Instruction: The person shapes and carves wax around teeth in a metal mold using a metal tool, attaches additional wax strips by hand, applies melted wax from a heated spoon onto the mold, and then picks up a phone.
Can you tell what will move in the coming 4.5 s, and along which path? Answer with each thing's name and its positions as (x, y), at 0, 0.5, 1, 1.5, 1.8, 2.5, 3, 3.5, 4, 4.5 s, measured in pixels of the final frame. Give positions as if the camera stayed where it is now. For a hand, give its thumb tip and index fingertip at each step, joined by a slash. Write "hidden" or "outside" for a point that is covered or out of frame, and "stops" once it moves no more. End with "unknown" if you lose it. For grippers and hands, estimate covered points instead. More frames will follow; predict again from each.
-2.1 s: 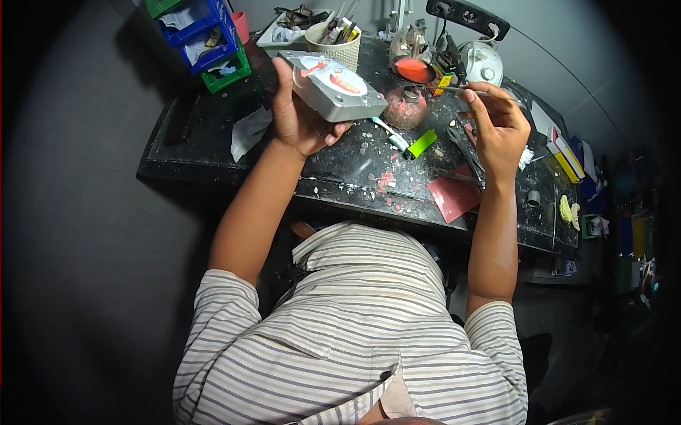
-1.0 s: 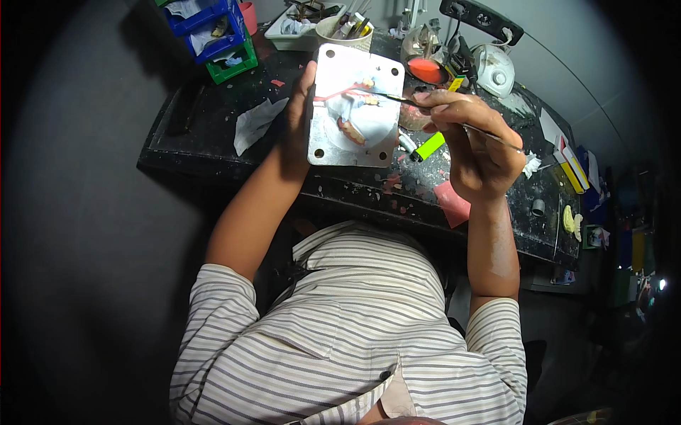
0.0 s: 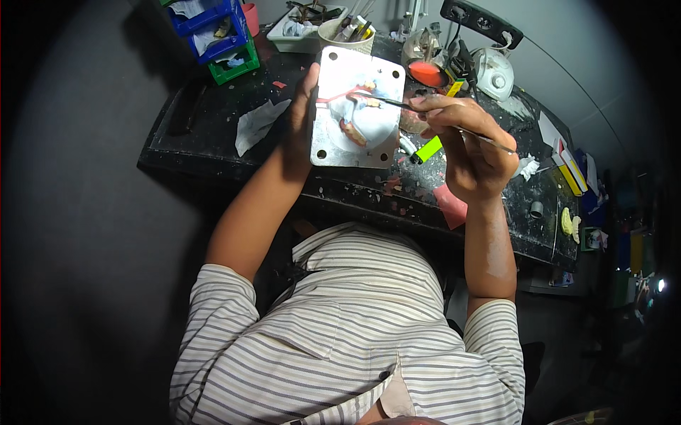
metal dental mold: (358, 107) (355, 111) (353, 111) (354, 107) (357, 103) (364, 108) (364, 110) (360, 109) (367, 90) (369, 91)
metal wax carving tool: (436, 115) (427, 90) (419, 92) (488, 97) (487, 90) (460, 102) (443, 106) (452, 103) (479, 97) (465, 112)
left hand: (295, 65)/(372, 70) (300, 65)/(390, 82) (301, 63)/(392, 84) (298, 62)/(379, 75) (304, 62)/(377, 74) (323, 63)/(378, 71) (328, 63)/(378, 69) (313, 66)/(377, 71) (373, 144)/(375, 79) (367, 146)/(361, 76)
right hand: (436, 121)/(431, 113) (449, 97)/(444, 81) (437, 100)/(433, 86) (496, 96)/(496, 92) (495, 93)/(496, 86) (475, 110)/(476, 97) (448, 115)/(447, 101) (460, 113)/(464, 100) (492, 103)/(492, 92) (468, 115)/(472, 105)

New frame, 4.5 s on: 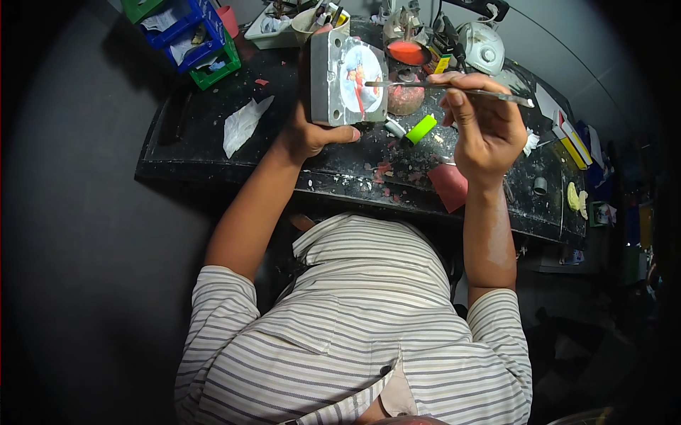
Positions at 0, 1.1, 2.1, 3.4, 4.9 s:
metal wax carving tool: (449, 87) (436, 95) (479, 63) (422, 75) (465, 61)
left hand: (353, 134)/(340, 63) (355, 139)/(331, 43) (326, 136)/(347, 64) (327, 139)/(342, 44) (291, 115)/(342, 52)
right hand: (452, 89)/(455, 79) (425, 98)/(443, 103) (479, 62)/(480, 55) (412, 79)/(425, 79) (464, 62)/(465, 57)

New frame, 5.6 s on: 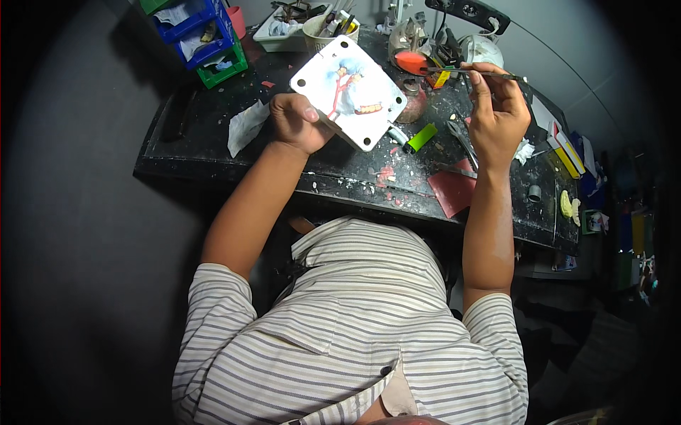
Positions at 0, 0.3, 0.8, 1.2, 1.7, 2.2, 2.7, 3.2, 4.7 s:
metal wax carving tool: (473, 71) (437, 78) (418, 83) (415, 84) (465, 77) (462, 80) (422, 107) (416, 106) (417, 105)
right hand: (476, 73)/(475, 66) (446, 79)/(446, 69) (419, 88)/(420, 74) (416, 90)/(418, 79) (475, 80)/(473, 73) (467, 91)/(464, 78) (419, 106)/(411, 103) stops

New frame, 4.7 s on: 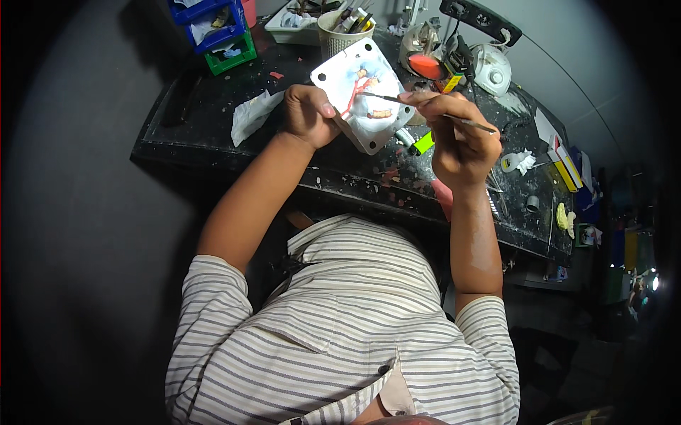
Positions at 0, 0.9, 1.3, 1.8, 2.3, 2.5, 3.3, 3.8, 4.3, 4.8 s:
metal dental mold: (363, 96) (360, 94) (361, 94) (356, 92) (353, 90) (352, 90) (354, 87) (335, 93) (305, 126) (310, 131)
metal wax carving tool: (430, 108) (485, 94) (482, 99) (478, 103) (476, 105) (476, 106) (479, 109) (530, 173) (486, 196) (488, 195)
pink wax strip: hidden hidden hidden hidden hidden hidden hidden (483, 144) (483, 144) (475, 129)
left hand: (316, 107)/(366, 68) (311, 112)/(369, 63) (315, 114)/(368, 69) (307, 101)/(363, 54) (306, 94)/(360, 54) (306, 92)/(357, 52) (304, 94)/(355, 52) (296, 105)/(321, 65) (293, 146)/(284, 104) (272, 136)/(271, 101)
right hand: (431, 111)/(423, 108) (486, 94)/(490, 89) (484, 98)/(487, 96) (475, 97)/(477, 101) (472, 96)/(473, 100) (472, 97)/(473, 101) (477, 100)/(477, 104) (522, 169)/(524, 158) (494, 202)/(485, 189) (480, 141)/(482, 146)

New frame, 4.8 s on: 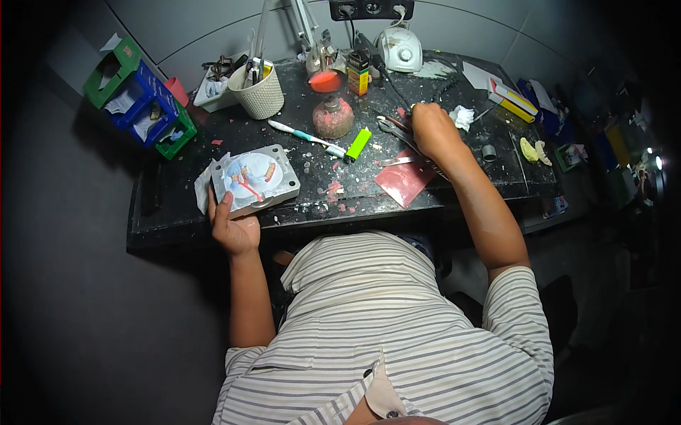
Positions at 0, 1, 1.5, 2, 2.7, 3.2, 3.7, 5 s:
pink wax strip: (403, 112) (277, 197) (373, 130) (361, 96) (353, 94) (386, 98) (382, 95) (397, 119)
right hand: (414, 119)/(419, 123) (281, 199)/(280, 207) (372, 133)/(372, 136) (376, 97)/(372, 95) (365, 89)/(362, 92) (397, 106)/(396, 104) (375, 102)/(372, 101) (393, 134)/(389, 102)

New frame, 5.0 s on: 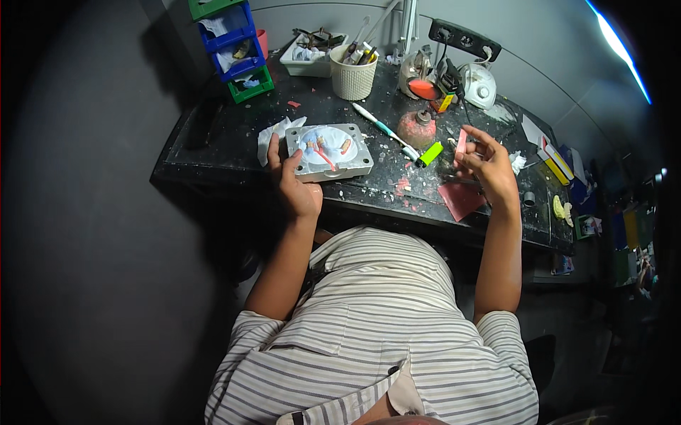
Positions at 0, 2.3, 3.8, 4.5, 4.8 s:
pink wax strip: (461, 146) (477, 185) stops
black smartphone: (202, 125) (217, 142) (156, 138) (161, 122) (169, 116)
left hand: (293, 155)/(280, 130) (222, 135)/(211, 126) (147, 124)/(145, 129) (148, 130)/(162, 109) (155, 123)/(173, 103)

